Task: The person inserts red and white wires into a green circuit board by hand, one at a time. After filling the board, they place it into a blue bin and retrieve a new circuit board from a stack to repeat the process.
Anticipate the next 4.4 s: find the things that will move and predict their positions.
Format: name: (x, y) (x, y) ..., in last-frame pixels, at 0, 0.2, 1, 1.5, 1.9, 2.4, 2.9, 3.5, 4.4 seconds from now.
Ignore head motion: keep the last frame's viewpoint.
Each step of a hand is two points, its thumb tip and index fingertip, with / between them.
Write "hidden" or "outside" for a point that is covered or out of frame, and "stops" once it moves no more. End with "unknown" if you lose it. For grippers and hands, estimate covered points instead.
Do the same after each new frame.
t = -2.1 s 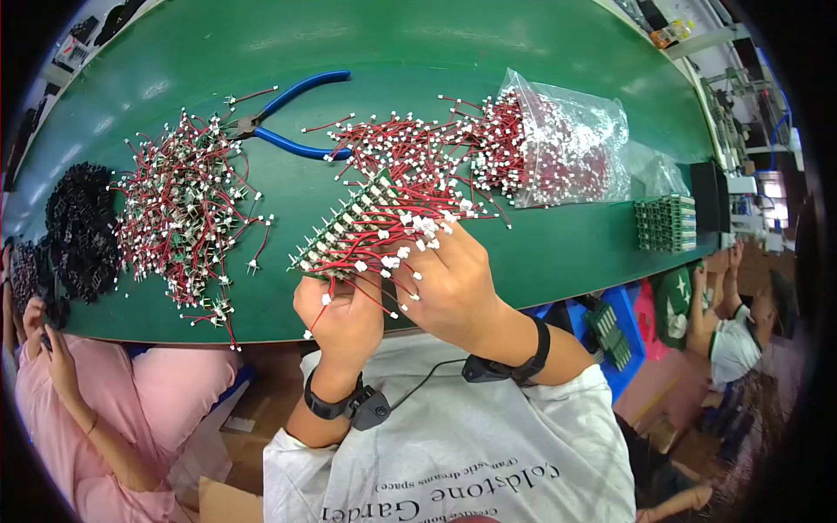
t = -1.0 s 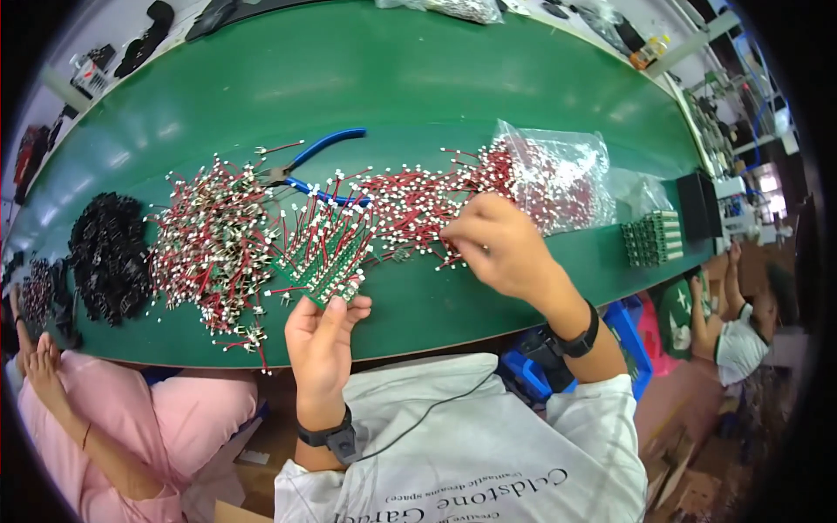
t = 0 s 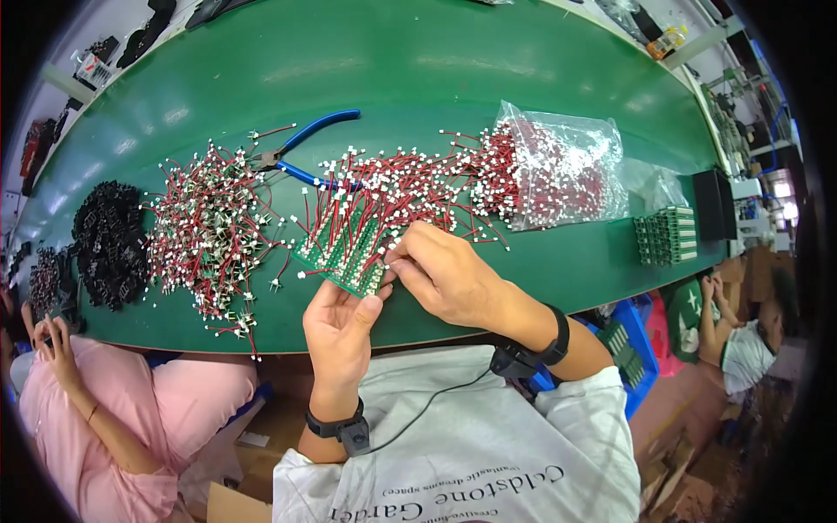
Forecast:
green circuit board with red wires: (345, 254) (345, 257) (351, 257) (350, 253) (353, 249) (322, 252) (333, 247) (344, 256) (345, 267)
red wire with white connectors: (387, 255) (394, 256) (398, 262) (389, 277) (393, 289) hidden hidden hidden hidden
red wire with white connectors: hidden hidden hidden hidden hidden (444, 246) (431, 247) (378, 290) (381, 265)
left hand: (378, 292)/(365, 257) (381, 297)/(366, 263) (386, 301)/(370, 271) (379, 282)/(365, 260) (380, 282)/(367, 259) (350, 281)/(337, 259) (358, 278)/(343, 253) (366, 291)/(353, 258) (378, 303)/(351, 271)
right hand: (400, 265)/(398, 259) (399, 266)/(398, 257) (400, 274)/(397, 264) (398, 282)/(397, 270) (399, 283)/(392, 267) (454, 253)/(447, 238) (449, 251)/(441, 239) (387, 299)/(375, 286) (384, 283)/(384, 277)

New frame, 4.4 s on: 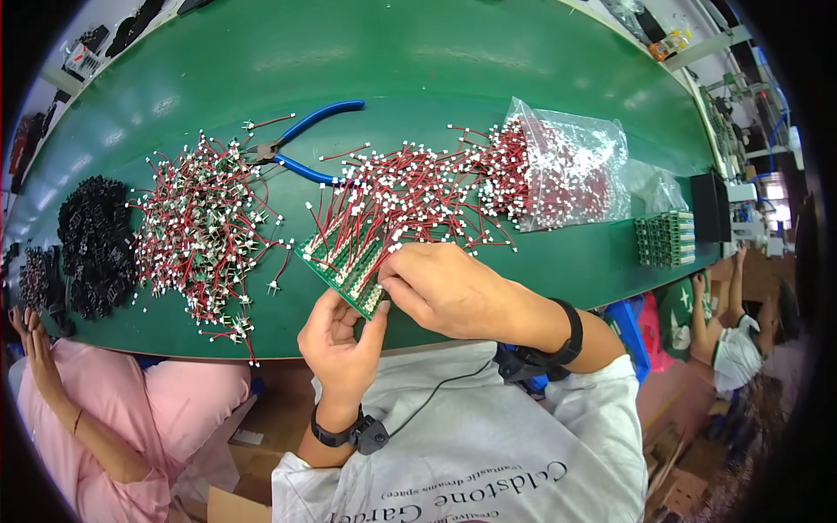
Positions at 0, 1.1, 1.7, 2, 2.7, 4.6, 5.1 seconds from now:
green circuit board with red wires: (347, 268) (343, 275) (344, 273) (341, 271) (304, 274) (311, 279) (312, 279)
red wire with white connectors: hidden hidden hidden hidden (459, 295) (343, 272) (344, 273)
left hand: (381, 306)/(352, 272) (365, 314)/(350, 289) (361, 313)/(345, 289) (360, 313)/(340, 286) (334, 313)/(306, 282) (331, 320)/(316, 311) (333, 322)/(318, 313)
right hand: (389, 286)/(389, 279) (385, 301)/(372, 289) (388, 296)/(376, 288) (391, 297)/(378, 288) (467, 291)/(466, 286) (357, 320)/(360, 315) (359, 321)/(360, 313)

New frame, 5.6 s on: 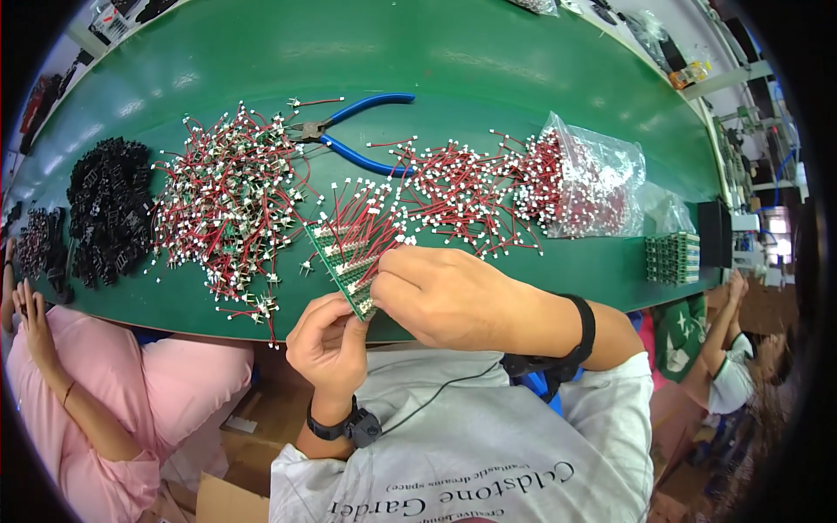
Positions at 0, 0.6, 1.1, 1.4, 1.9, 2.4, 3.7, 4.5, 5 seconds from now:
green circuit board with red wires: (347, 264) (331, 269) (328, 261) (340, 260) (343, 265) (349, 267) (353, 273) (349, 266) (358, 275)
red wire with white connectors: hidden (501, 248) (472, 259) (394, 295) (374, 267) (374, 277) (382, 280) hidden hidden
red wire with white connectors: hidden hidden hidden hidden hidden hidden hidden (457, 280) (392, 284)
left hand: (364, 308)/(352, 297) (347, 307)/(332, 299) (341, 310)/(321, 291) (350, 312)/(333, 294) (359, 310)/(345, 299) (362, 313)/(350, 303) (357, 317)/(346, 309) (355, 312)/(342, 303) (373, 322)/(356, 309)
right hand: (394, 307)/(395, 297) (519, 254)/(519, 240) (494, 255)/(500, 249) (416, 306)/(412, 294) (382, 302)/(377, 294) (391, 313)/(379, 301) (398, 314)/(391, 302) (464, 281)/(464, 275) (401, 314)/(398, 307)

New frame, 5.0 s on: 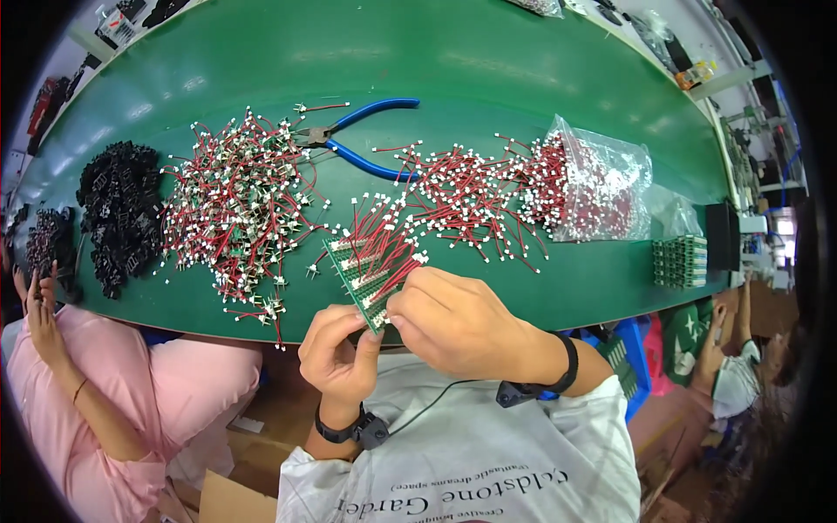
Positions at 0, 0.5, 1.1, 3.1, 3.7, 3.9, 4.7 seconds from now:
green circuit board with red wires: (362, 278) (370, 277) (371, 278) (414, 317) (592, 360) (619, 346) hidden
left hand: (377, 325)/(360, 312) (381, 325)/(372, 315) (381, 324)/(373, 316) (363, 347)/(361, 332) (491, 367)/(500, 354) (483, 352)/(490, 339) (482, 326)/(483, 314)
right hand: (404, 318)/(400, 311) (406, 316)/(405, 311) (407, 318)/(407, 313) (450, 334)/(439, 291) (590, 376)/(596, 361) (614, 355)/(614, 352) (578, 354)/(582, 351)

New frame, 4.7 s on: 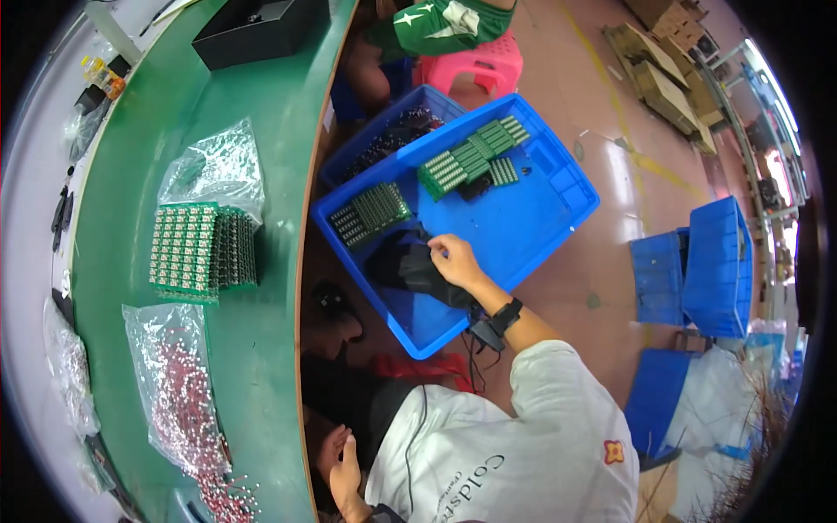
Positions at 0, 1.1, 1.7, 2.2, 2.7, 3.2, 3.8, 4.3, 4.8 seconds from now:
green circuit board with empty sockets: (184, 247) (187, 253) outside outside outside outside outside outside (279, 520)
small circuit piece with red wires: outside outside outside outside (261, 521) (241, 522) outside outside outside
left hand: (349, 437)/(342, 427) (361, 450)/(349, 437) outside outside outside outside outside outside outside
right hand: (430, 254)/(429, 245) (207, 278)/(177, 199) outside outside (257, 522)/outside outside/(226, 518) outside outside outside

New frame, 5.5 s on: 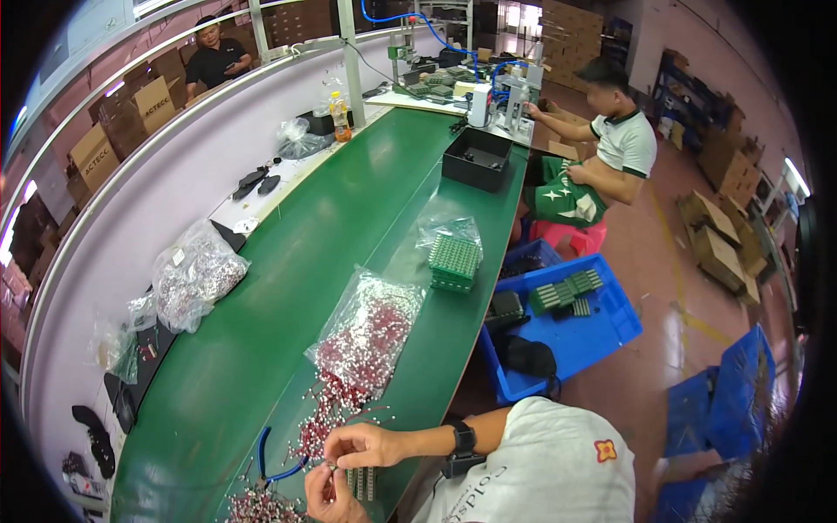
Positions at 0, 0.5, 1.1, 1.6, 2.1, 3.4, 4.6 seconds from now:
small circuit piece with red wires: (331, 467) (342, 479) (357, 494) (354, 487) outside hidden hidden
left hand: (337, 472)/(328, 466) (361, 481)/(351, 482) (366, 486)/(353, 482) (358, 483)/(350, 482) outside outside outside/(312, 495)
right hand: (339, 465)/(335, 463) (357, 483)/(365, 486) (362, 482)/(355, 480) (364, 475)/(356, 474) (365, 508)/(359, 511) (383, 482)/(327, 475) (358, 483)/(355, 483)

